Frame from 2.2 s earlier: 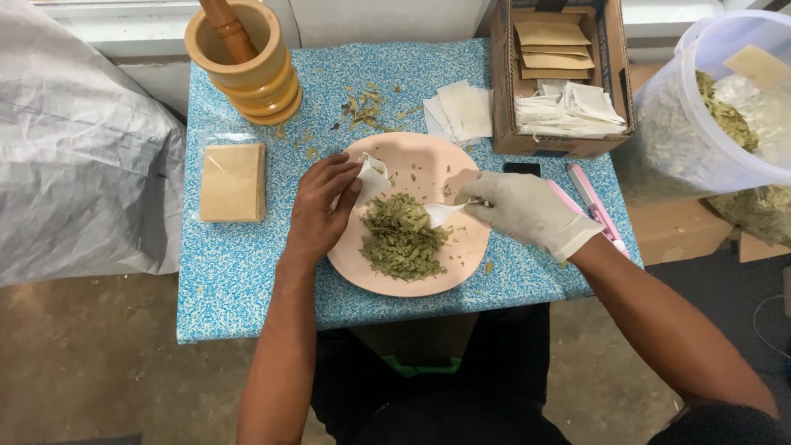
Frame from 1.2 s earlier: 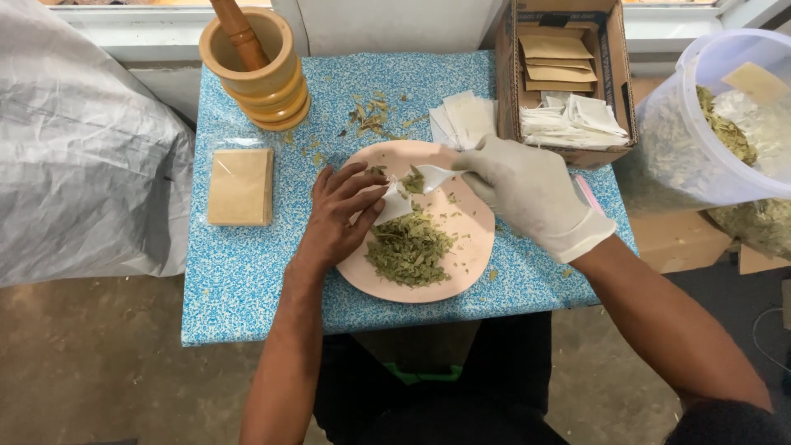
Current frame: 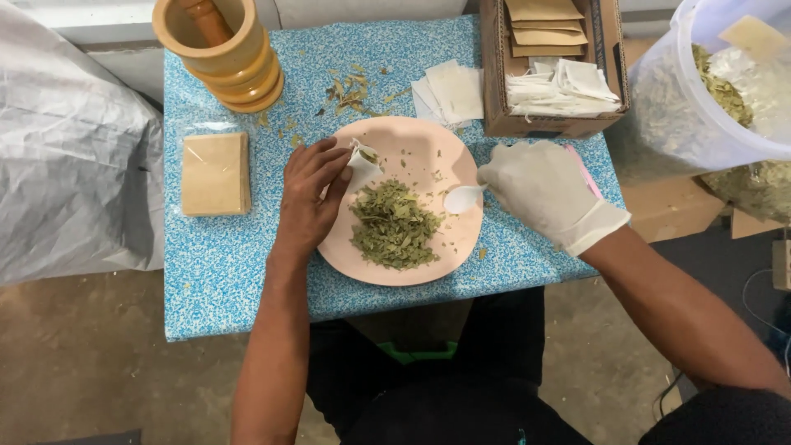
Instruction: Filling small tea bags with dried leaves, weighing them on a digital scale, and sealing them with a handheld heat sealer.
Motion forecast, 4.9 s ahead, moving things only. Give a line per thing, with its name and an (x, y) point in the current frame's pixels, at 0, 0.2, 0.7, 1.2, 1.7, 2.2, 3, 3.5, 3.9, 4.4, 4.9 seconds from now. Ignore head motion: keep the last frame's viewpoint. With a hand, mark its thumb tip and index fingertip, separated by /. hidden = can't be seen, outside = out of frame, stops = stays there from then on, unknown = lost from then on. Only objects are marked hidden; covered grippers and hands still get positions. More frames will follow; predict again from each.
white plastic spoon: (475, 192) (446, 206) (453, 187) (434, 141) (403, 140) (403, 142) (432, 205) stops
small white tea bag: (362, 167) (364, 168) (370, 173) (372, 179) (364, 172) (364, 170) (361, 155) (384, 164) (390, 149) (393, 177) (395, 198)
left hand: (351, 169)/(355, 156) (352, 168)/(356, 156) (358, 174)/(363, 162) (360, 174)/(369, 165) (352, 172)/(360, 159) (349, 169)/(357, 156) (347, 162)/(349, 144) (387, 177)/(373, 143) (364, 165)/(366, 137) (391, 166)/(383, 161) (391, 176)/(384, 175)
right hand: (496, 172)/(507, 191) (464, 192)/(466, 200) (470, 185)/(462, 183) (456, 139)/(448, 132) (429, 124)/(430, 140) (428, 140)/(422, 138) (437, 209)/(437, 194) (407, 150)/(405, 138) (404, 129)/(396, 118) (411, 160)/(402, 153) (420, 158)/(398, 147)

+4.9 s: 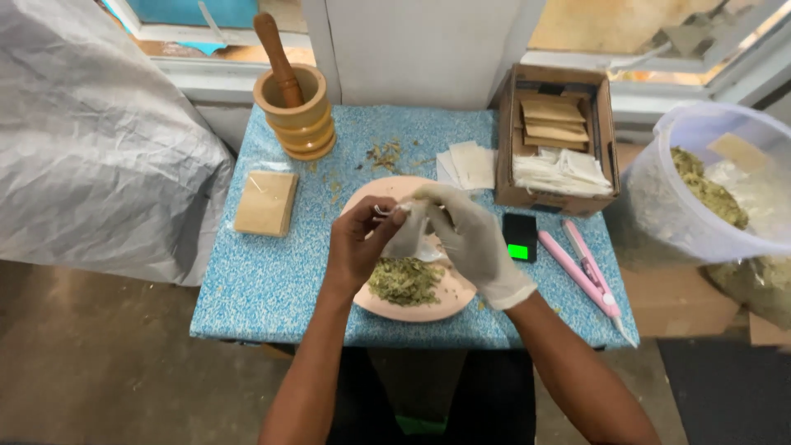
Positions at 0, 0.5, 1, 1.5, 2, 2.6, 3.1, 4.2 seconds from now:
small white tea bag: (407, 231) (401, 224) (428, 227) (532, 220) (536, 222) (536, 218) (536, 219) (359, 187)
left hand: (406, 212)/(401, 212) (393, 212)/(391, 211) (410, 215)/(414, 203) (325, 191)/(331, 189) (335, 201)/(338, 202) (341, 202)/(344, 204) (343, 205)/(345, 207) (352, 194)/(351, 163)
right hand: (431, 202)/(415, 190) (417, 183)/(404, 177) (437, 222)/(438, 208) (546, 221)/(551, 209) (551, 222)/(551, 207) (550, 225)/(552, 209) (550, 224)/(552, 209) (456, 250)/(461, 235)

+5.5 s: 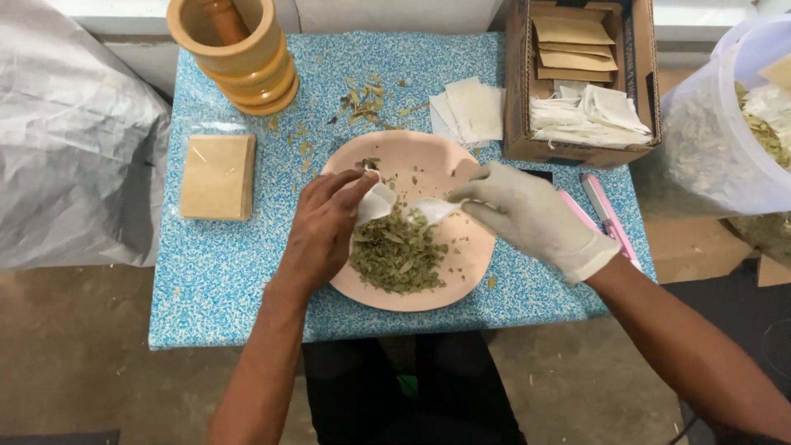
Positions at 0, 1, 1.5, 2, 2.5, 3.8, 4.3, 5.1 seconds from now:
white plastic spoon: (451, 208) (424, 154) (436, 215) (448, 213) (457, 196) (435, 176) (421, 177) (439, 230)
small white tea bag: (376, 201) (368, 199) (355, 190) (366, 195) (374, 202) (378, 212) (376, 211) (372, 202)
left hand: (347, 204)/(371, 174) (353, 209)/(365, 167) (338, 200)/(349, 159) (348, 201)/(364, 165) (354, 205)/(375, 173) (362, 213)/(378, 174) (361, 211)/(377, 173) (358, 206)/(366, 161)
right hand: (462, 205)/(449, 199) (462, 161)/(448, 155) (452, 213)/(446, 210) (458, 215)/(448, 203) (476, 201)/(467, 194) (454, 176)/(452, 180) (448, 180)/(451, 186) (418, 249)/(431, 213)

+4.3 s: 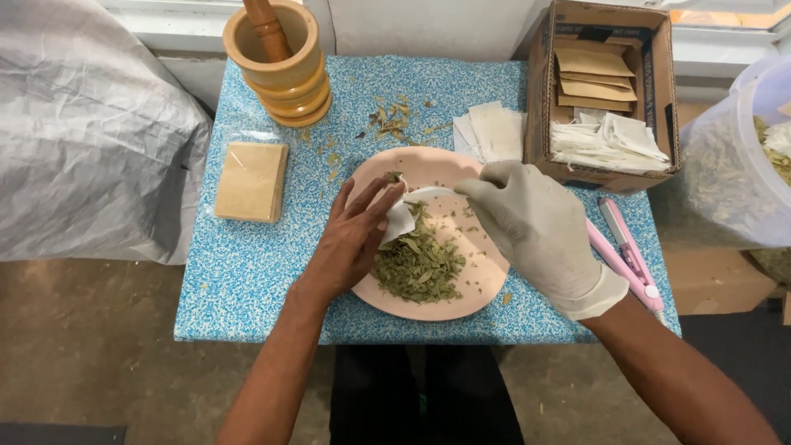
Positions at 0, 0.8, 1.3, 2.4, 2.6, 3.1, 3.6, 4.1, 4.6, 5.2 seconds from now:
white plastic spoon: (442, 190) (455, 244) stops
small white tea bag: (398, 220) (395, 211) (408, 216) (453, 195) (447, 201) (514, 180) (559, 200) (563, 203) (564, 211) (557, 213)
left hand: (384, 219)/(401, 184) (381, 213)/(392, 172) (390, 216)/(402, 176) (369, 208)/(364, 166) (365, 207)/(363, 168) (364, 206)/(367, 171) (364, 207)/(377, 182) (365, 207)/(385, 189) (366, 207)/(386, 196) (366, 208)/(385, 197)
right hand: (470, 193)/(472, 198) (436, 259)/(450, 226) (425, 222)/(419, 186) (473, 196)/(474, 184) (458, 207)/(464, 193) (529, 185)/(535, 169) (572, 201)/(576, 189) (577, 201)/(581, 191) (578, 218)/(580, 206) (570, 221)/(572, 218)

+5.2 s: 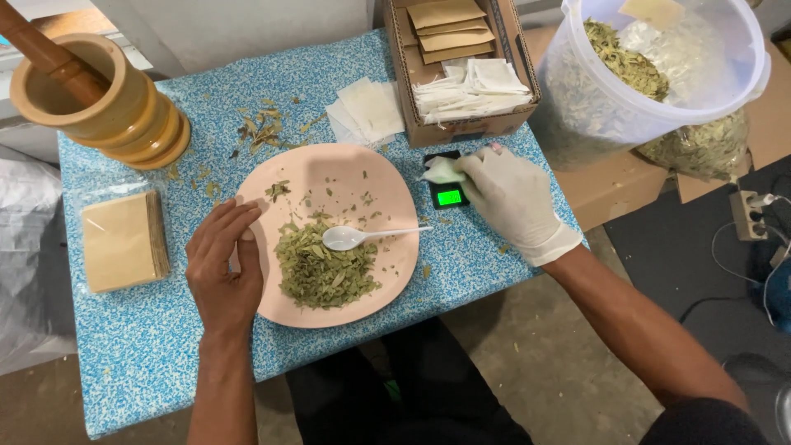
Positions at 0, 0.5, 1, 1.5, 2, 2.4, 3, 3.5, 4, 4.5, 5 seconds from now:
small white tea bag: (444, 171) (441, 180) (442, 177) (440, 178) (441, 181) (443, 179) (443, 179) (438, 179) (440, 185) (441, 189) (458, 160)
left hand: (245, 228)/(260, 211) (243, 226)/(259, 210) (231, 225)/(247, 207) (231, 226)/(247, 209) (230, 225)/(247, 209) (232, 225)/(239, 209) (243, 229)/(252, 210) stops
right hand: (463, 173)/(462, 170) (466, 194)/(459, 179) (498, 177)/(467, 167) (456, 167)/(435, 174) (464, 167)/(448, 162) (510, 210)/(522, 166) (453, 221)/(443, 176) (441, 219)/(434, 189) (460, 224)/(435, 165) (454, 218)/(437, 178) (465, 158)/(461, 153)

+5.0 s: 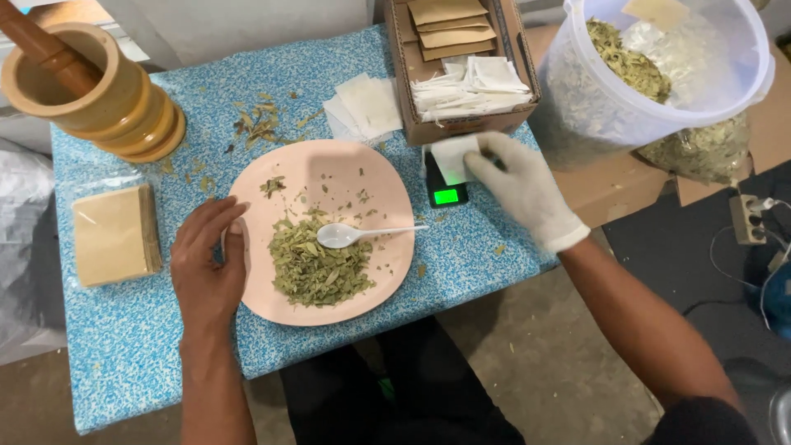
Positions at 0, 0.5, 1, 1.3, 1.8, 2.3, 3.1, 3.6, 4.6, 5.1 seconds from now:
small white tea bag: (455, 159) (448, 173) (444, 169) (441, 167) (446, 169) (446, 169) (435, 165) (441, 170) stops
left hand: (233, 223)/(245, 207) (235, 223)/(245, 207) (234, 223)/(245, 207) (233, 225)/(244, 208) (224, 225)/(226, 207) (219, 225)/(220, 204) (219, 222)/(219, 203) (222, 222)/(223, 202) (221, 221)/(221, 203) (203, 214)/(221, 201)
right hand: (462, 158)/(458, 153) (474, 153)/(466, 127) (470, 185)/(457, 181) (473, 165)/(458, 166) (488, 170)/(477, 162) (484, 170)/(471, 162) (443, 196)/(442, 174) (498, 150)/(488, 132) (490, 179)/(474, 164) (488, 181)/(472, 168)

